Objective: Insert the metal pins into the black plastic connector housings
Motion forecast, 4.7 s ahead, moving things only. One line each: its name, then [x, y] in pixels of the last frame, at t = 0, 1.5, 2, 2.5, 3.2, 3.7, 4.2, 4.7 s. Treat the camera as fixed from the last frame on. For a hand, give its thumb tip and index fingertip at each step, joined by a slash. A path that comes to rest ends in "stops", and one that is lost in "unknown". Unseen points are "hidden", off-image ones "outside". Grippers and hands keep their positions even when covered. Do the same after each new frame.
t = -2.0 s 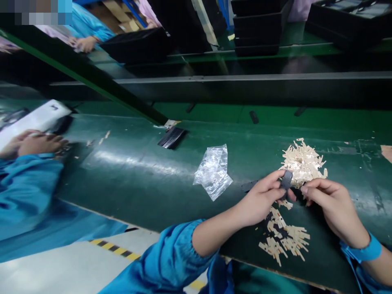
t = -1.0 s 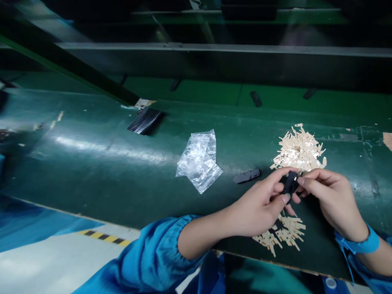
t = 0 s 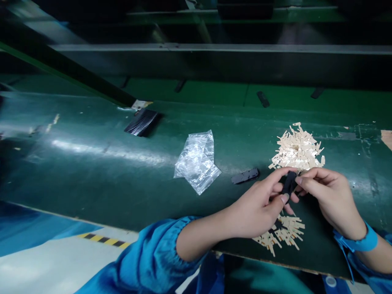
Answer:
left hand: [289, 197]/[297, 171] [289, 196]/[297, 171] [289, 198]/[297, 172] [289, 198]/[296, 172] [291, 199]/[297, 173] [292, 200]/[300, 173] [292, 190]/[304, 173] [291, 189]/[301, 173]
right hand: [296, 180]/[300, 187] [294, 181]/[298, 186] [293, 182]/[299, 187] [291, 186]/[300, 194] [290, 186]/[299, 194] [291, 188]/[302, 201] [295, 186]/[301, 199] [294, 190]/[297, 189]

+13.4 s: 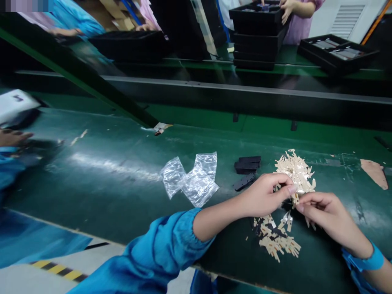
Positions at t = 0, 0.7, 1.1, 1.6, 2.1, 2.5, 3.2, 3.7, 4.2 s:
small black and gold pin strip: [296, 201] [298, 194] [295, 196] [299, 195] [293, 194] [295, 195] [297, 195] [303, 196] [301, 196]
left hand: [298, 189]/[293, 199] [291, 196]/[297, 198] [287, 191]/[291, 193] [300, 201]/[300, 199] [289, 191]/[291, 192] [293, 196]/[297, 199] [296, 196]/[299, 201] [298, 199]/[304, 204] [296, 193]/[298, 185]
right hand: [296, 207]/[296, 214] [297, 199]/[293, 204] [298, 201]/[295, 208] [301, 202]/[299, 210] [299, 200]/[297, 201] [299, 199]/[294, 204] [301, 200]/[293, 202] [305, 188]/[298, 192] [303, 203]/[304, 210]

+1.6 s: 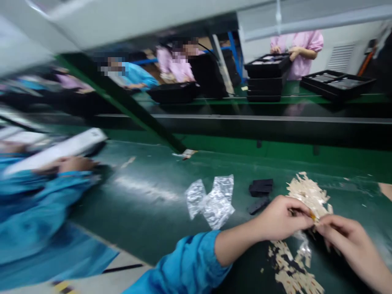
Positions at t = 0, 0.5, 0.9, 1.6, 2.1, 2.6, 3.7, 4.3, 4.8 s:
small black and gold pin strip: [314, 219] [308, 218] [311, 219] [312, 219] [317, 220] [315, 219] [313, 210] [316, 219] [314, 222]
left hand: [316, 226]/[316, 224] [304, 214]/[306, 215] [307, 220]/[312, 224] [310, 219]/[315, 225] [312, 222]/[318, 228] [310, 215]/[311, 207] [304, 207]/[300, 204] [318, 226]/[316, 233] [311, 229]/[313, 237]
right hand: [318, 227]/[317, 237] [315, 225]/[313, 226] [315, 223]/[310, 229] [317, 224]/[309, 227] [320, 211]/[313, 216] [318, 226]/[320, 235] [316, 211]/[319, 217] [318, 219]/[316, 227] [316, 222]/[318, 225]

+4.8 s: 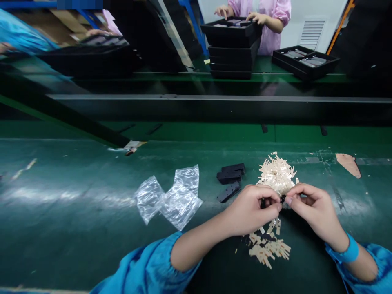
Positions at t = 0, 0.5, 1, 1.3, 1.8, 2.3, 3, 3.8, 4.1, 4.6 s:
black plastic connector housing: [228, 192] [228, 192] [228, 192] [230, 192] [232, 192] [265, 198] [270, 205] stops
small black and gold pin strip: [283, 200] [288, 199] [286, 199] [285, 199] [282, 202] [277, 203] stops
left hand: [280, 207]/[282, 214] [288, 201]/[279, 213] [294, 200]/[278, 213] [247, 185]/[238, 193] [232, 193]/[229, 195] [265, 204]/[272, 189] [269, 218]/[275, 187] stops
right hand: [285, 200]/[287, 202] [285, 200]/[287, 204] [282, 204]/[284, 209] [284, 200]/[286, 206] [281, 202]/[282, 208] [278, 202]/[279, 205] [276, 202]/[278, 206] [275, 204]/[278, 205] [275, 203]/[278, 205] [275, 200]/[280, 204]

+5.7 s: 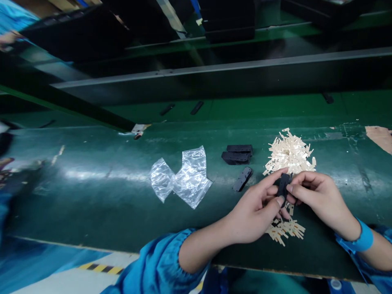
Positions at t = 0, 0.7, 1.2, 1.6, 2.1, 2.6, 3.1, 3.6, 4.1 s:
black plastic connector housing: [284, 187] [285, 186] [285, 187] [286, 188] [285, 186] [288, 194] [284, 194] stops
left hand: [284, 200]/[288, 169] [285, 199]/[288, 168] [285, 200]/[288, 168] [287, 201]/[289, 170] [287, 198]/[288, 168] [290, 205]/[296, 175] [287, 198]/[297, 176] [283, 196]/[298, 179] [285, 196]/[302, 189]
right hand: [287, 188]/[292, 194] [287, 189]/[293, 194] [287, 186]/[295, 194] [287, 188]/[296, 195] [285, 191]/[291, 192] [293, 179]/[298, 199] [287, 193]/[295, 200] [298, 183]/[299, 182] [297, 183]/[303, 189]

